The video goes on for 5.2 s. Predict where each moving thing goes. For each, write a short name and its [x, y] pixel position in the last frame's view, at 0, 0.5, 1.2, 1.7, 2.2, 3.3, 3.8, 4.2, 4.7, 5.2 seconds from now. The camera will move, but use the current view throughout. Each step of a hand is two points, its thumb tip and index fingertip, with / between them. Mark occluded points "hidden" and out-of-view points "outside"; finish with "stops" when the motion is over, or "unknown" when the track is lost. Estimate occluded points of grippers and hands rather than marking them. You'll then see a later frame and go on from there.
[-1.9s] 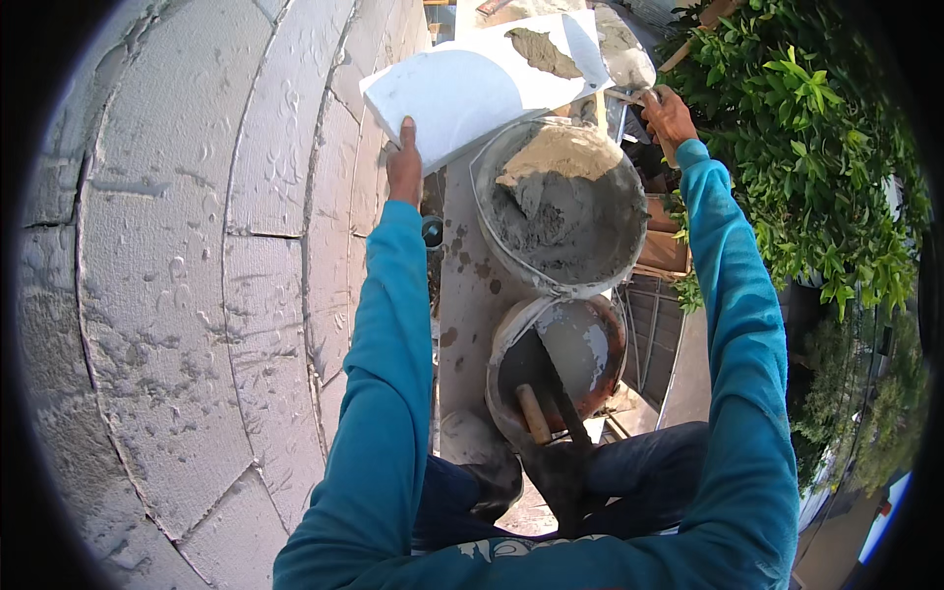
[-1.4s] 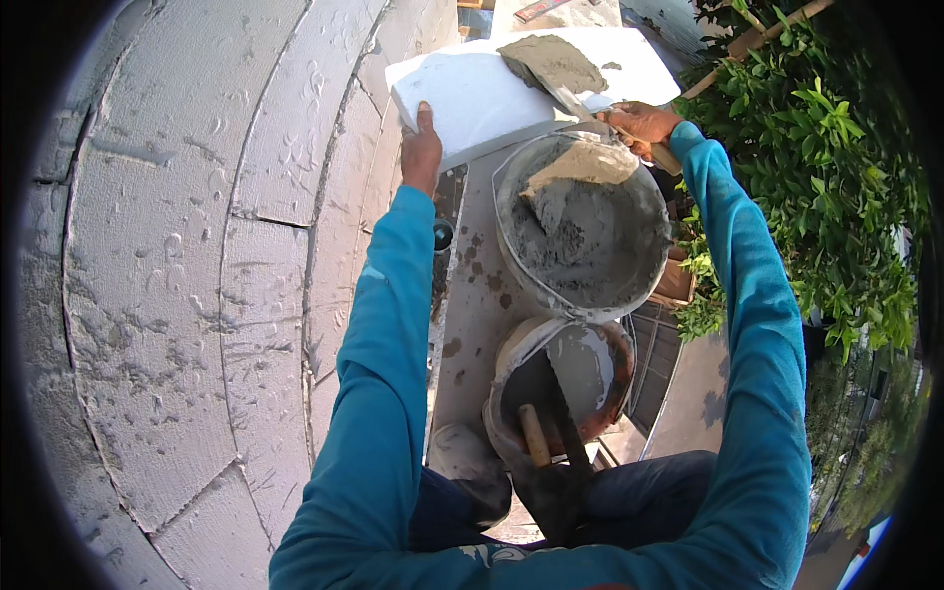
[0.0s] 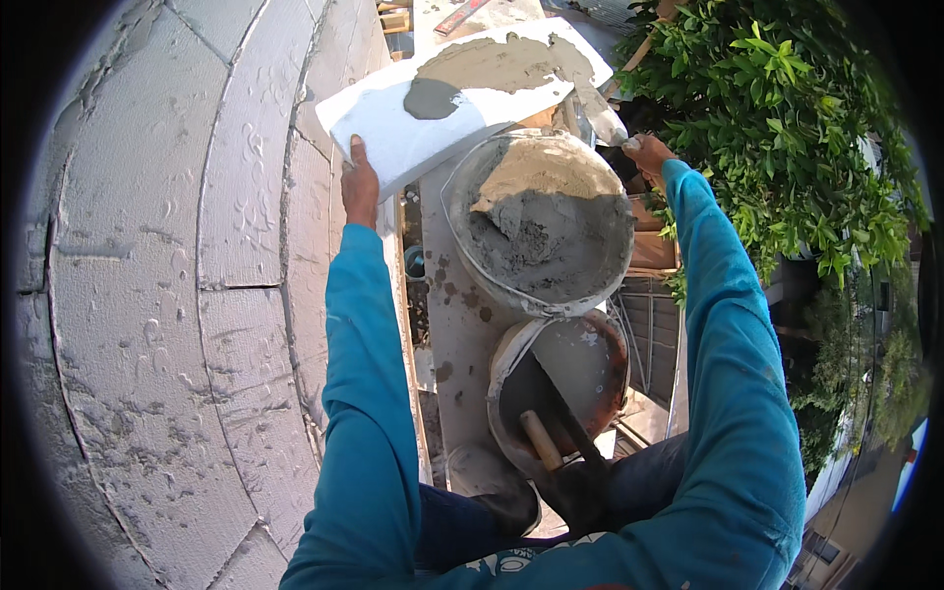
white concrete block: [465, 91] [464, 94] [458, 95] [452, 97] [457, 111] [405, 113] [466, 88] [470, 86] [475, 78] [421, 101]
rounded mortar trowel: [602, 115] [620, 168] [570, 256] [451, 84] [618, 189] [661, 262] [748, 405] [652, 543] hidden hidden
gray mortar bucket: [540, 221] [540, 221] [540, 221] [540, 221] [540, 221] [631, 250] [738, 393] [650, 543] hidden hidden
left hand: [353, 140]/[363, 159] [364, 137]/[365, 163] [374, 147]/[372, 160] [352, 156]/[368, 164] [426, 159]/[415, 187] [385, 151]/[343, 162] [367, 139]/[360, 142] [358, 140]/[354, 142] [362, 140]/[357, 144] [364, 141]/[359, 155]
right hand: [623, 146]/[627, 149] [680, 196]/[678, 169] [618, 287]/[620, 273] [520, 124]/[510, 94] [675, 233]/[670, 203] [730, 161]/[729, 172] [815, 424]/[800, 440] [699, 567]/[683, 581] outside [644, 528]/[637, 531]

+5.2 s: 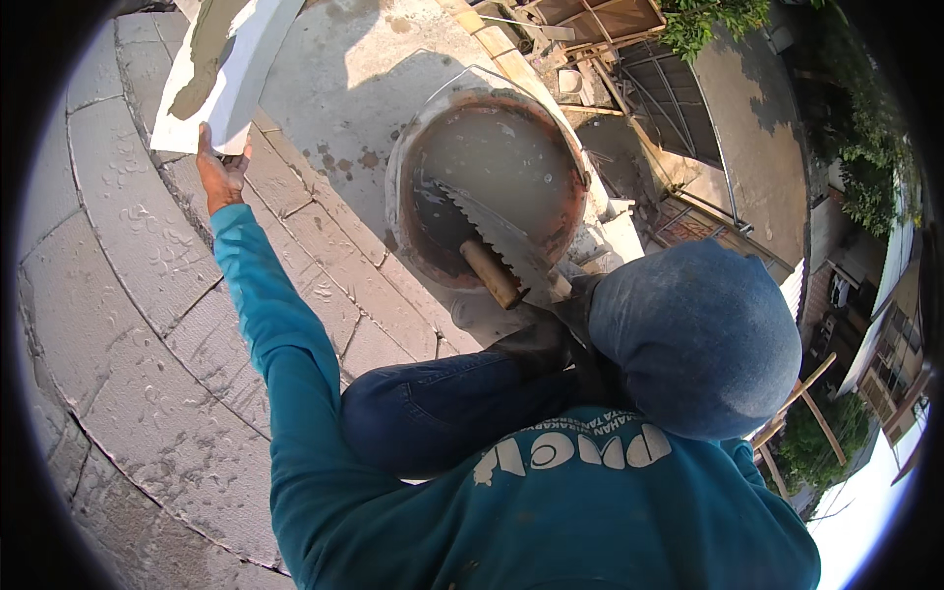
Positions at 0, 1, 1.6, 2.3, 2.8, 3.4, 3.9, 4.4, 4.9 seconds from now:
white concrete block: [229, 52] [286, 98] [292, 114] [276, 109] [267, 138] [244, 166] [239, 188] [214, 222] [224, 239]
notched trowel with wooden handle: [506, 258] [506, 258] [439, 153] [535, 154] [541, 223] outside outside [232, 85] [178, 293]
left hand: [202, 126]/[219, 130] [266, 237]/[282, 229] [260, 262]/[275, 250] [244, 258]/[255, 238] [218, 314]/[236, 281] [216, 327]/[239, 291] [225, 343]/[252, 310] [216, 344]/[251, 308] [210, 345]/[241, 297]
right hand: [709, 327]/[703, 330] [508, 210]/[526, 223] [498, 178]/[492, 182] [570, 148]/[549, 149] [556, 189]/[533, 188] outside outside [270, 35]/[277, 22] [205, 209]/[210, 185]

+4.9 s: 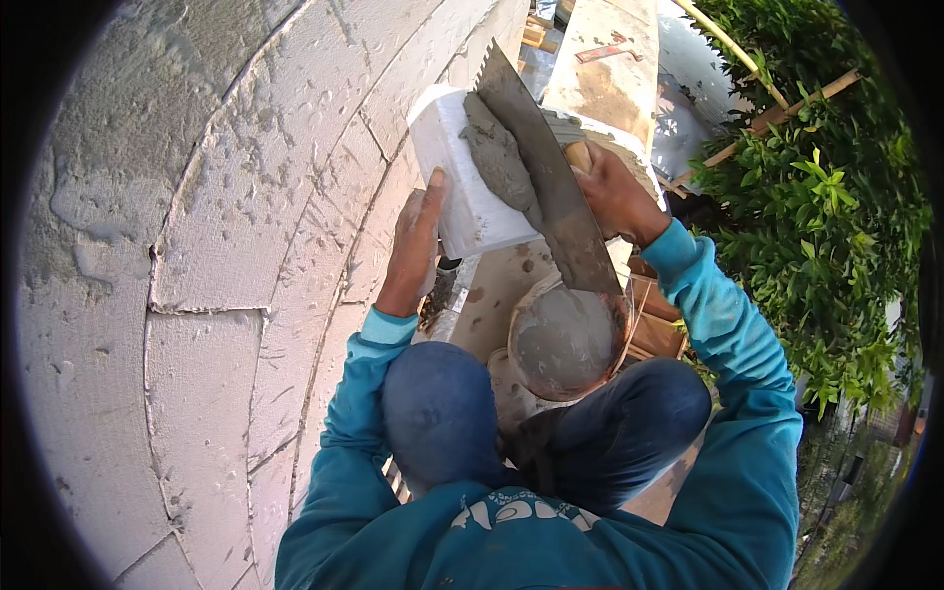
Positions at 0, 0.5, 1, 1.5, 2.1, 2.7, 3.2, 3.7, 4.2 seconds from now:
white concrete block: [509, 177] [512, 171] [513, 179] [527, 174] [523, 181] [530, 178] [520, 175] [508, 173] [513, 166]
notched trowel with wooden handle: [546, 170] [557, 166] [509, 164] [609, 174] [643, 174] [672, 192] [635, 174] [563, 168] [466, 219]
left hand: [434, 178]/[452, 197] [423, 178]/[450, 189] [440, 191]/[437, 211] [432, 206]/[429, 227] [408, 217]/[396, 217] [411, 216]/[408, 211] [423, 209]/[422, 213] [434, 207]/[433, 227] [413, 204]/[433, 199]
right hand: [561, 172]/[562, 167] [584, 157]/[590, 157] [550, 177]/[555, 152] [629, 180]/[637, 168] [653, 173]/[663, 162] [681, 192]/[689, 186] [644, 175]/[655, 183] [571, 166]/[588, 173] [504, 213]/[511, 211]

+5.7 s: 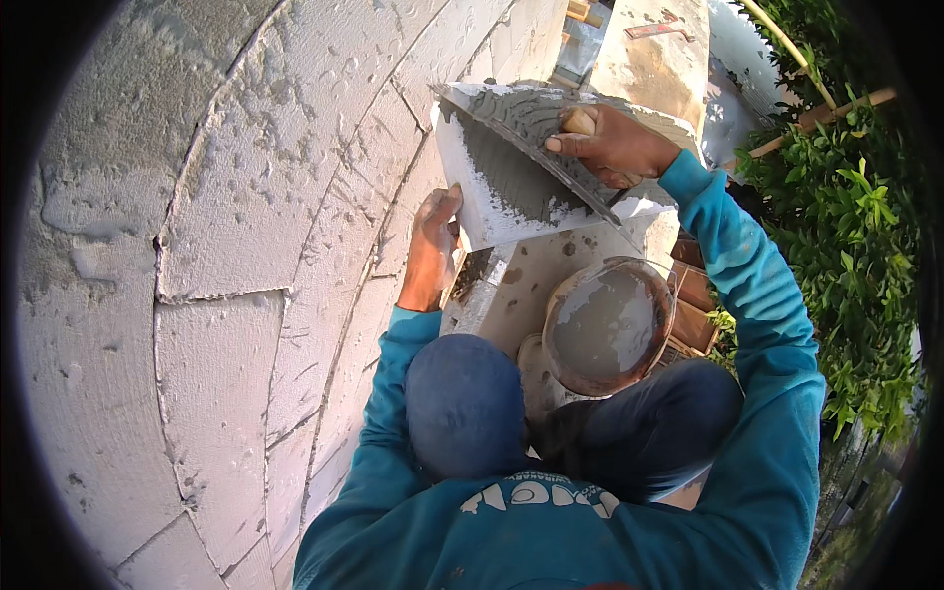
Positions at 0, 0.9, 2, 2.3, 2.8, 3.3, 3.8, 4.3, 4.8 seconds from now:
white concrete block: [543, 162] [571, 159] [545, 176] [553, 177] [558, 182] [562, 180] [561, 179] stops
notched trowel with wooden handle: [531, 145] [568, 276] [671, 158] [691, 162] [710, 181] [708, 186] [728, 198] [699, 168] [649, 164]
left hand: [451, 191]/[468, 194] [435, 190]/[449, 177] [417, 220]/[434, 208] [409, 225]/[426, 215] [403, 228]/[421, 222] [409, 225]/[428, 217] [405, 226]/[426, 216] [410, 225]/[426, 220] [423, 224]/[438, 215]
right hand: [553, 146]/[576, 150] [634, 268]/[626, 246] [673, 165]/[688, 161] [696, 160]/[708, 156] [712, 163]/[720, 164] [718, 167]/[723, 183] [739, 178]/[744, 189] [713, 142]/[714, 170] [667, 138]/[675, 174]

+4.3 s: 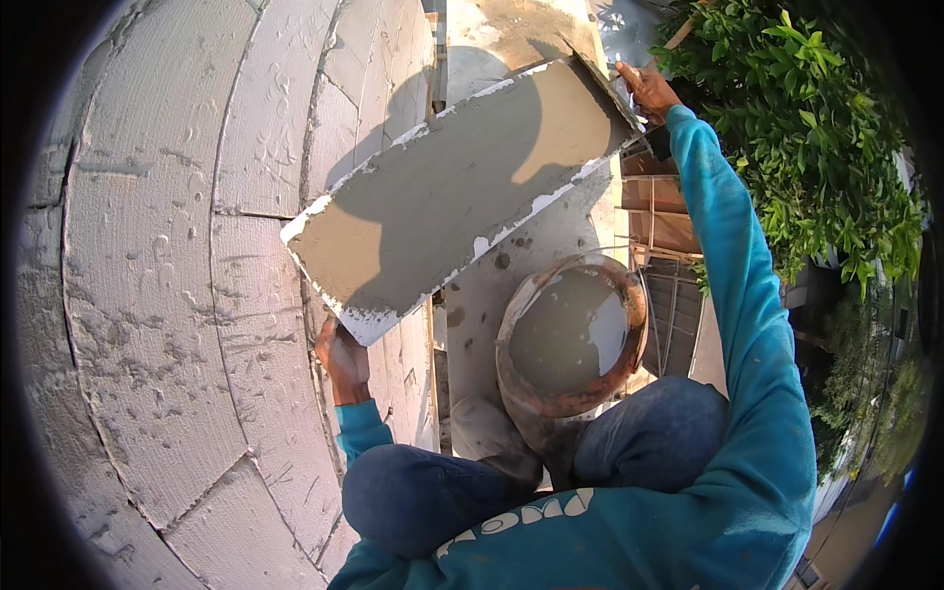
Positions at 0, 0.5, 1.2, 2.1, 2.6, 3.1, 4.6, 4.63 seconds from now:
white concrete block: [460, 189] [445, 201] [420, 210] [434, 195] [451, 186] [457, 184] [479, 173] [479, 170]
notched trowel with wooden handle: [612, 97] [548, 126] [418, 214] [575, 71] [655, 94] [630, 85] [667, 93] [666, 90]
left hand: [330, 317]/[344, 300] [337, 316]/[348, 298] [348, 296]/[370, 298] [335, 296]/[358, 275] [318, 302]/[339, 285] [319, 307]/[334, 288] [331, 290]/[349, 275] [332, 290]/[350, 275]
right hand: [615, 62]/[630, 92] [554, 89]/[583, 124] [398, 170]/[457, 217] [598, 8]/[529, 31] [688, 75]/[673, 111] [648, 55]/[658, 93] [680, 70]/[674, 92] [679, 67]/[672, 89]

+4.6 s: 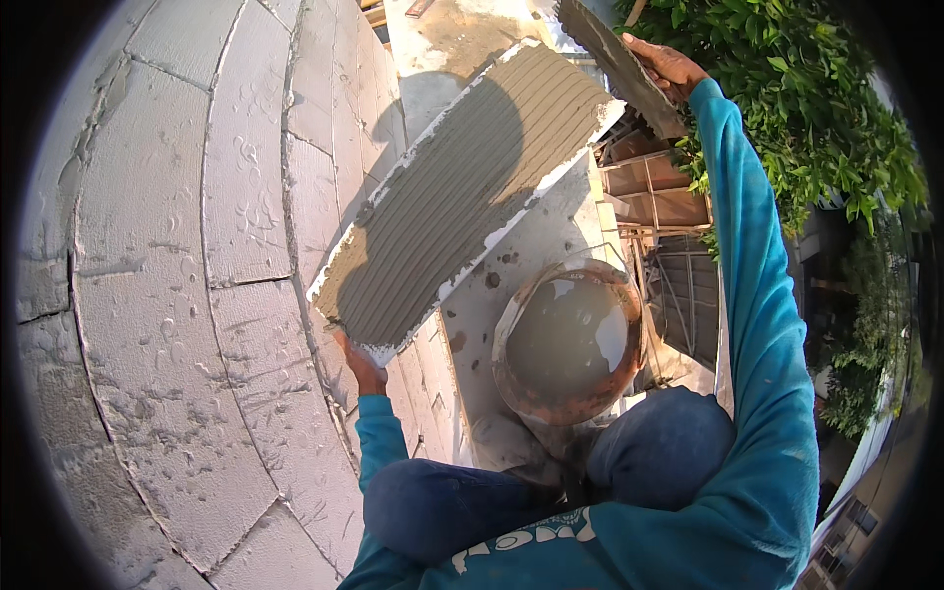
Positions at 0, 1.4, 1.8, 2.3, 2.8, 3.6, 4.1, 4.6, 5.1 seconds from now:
white concrete block: [457, 189] [458, 180] [450, 195] [448, 200] [449, 206] [462, 225] [491, 371] hidden hidden
notched trowel with wooden handle: [621, 66] [638, 39] [661, 191] [595, 341] [621, 331] stops
left hand: [339, 331]/[355, 313] [339, 322]/[355, 304] [337, 326]/[349, 310] [337, 321]/[350, 305] [316, 319]/[332, 295] [307, 316]/[330, 289] [226, 535]/[236, 489] unknown
right hand: [624, 40]/[626, 64] [647, 17]/[642, 36] [686, 175]/[679, 169] [600, 331]/[591, 311] [625, 112]/[608, 131] [641, 89]/[624, 94] [818, 60]/[777, 57] unknown

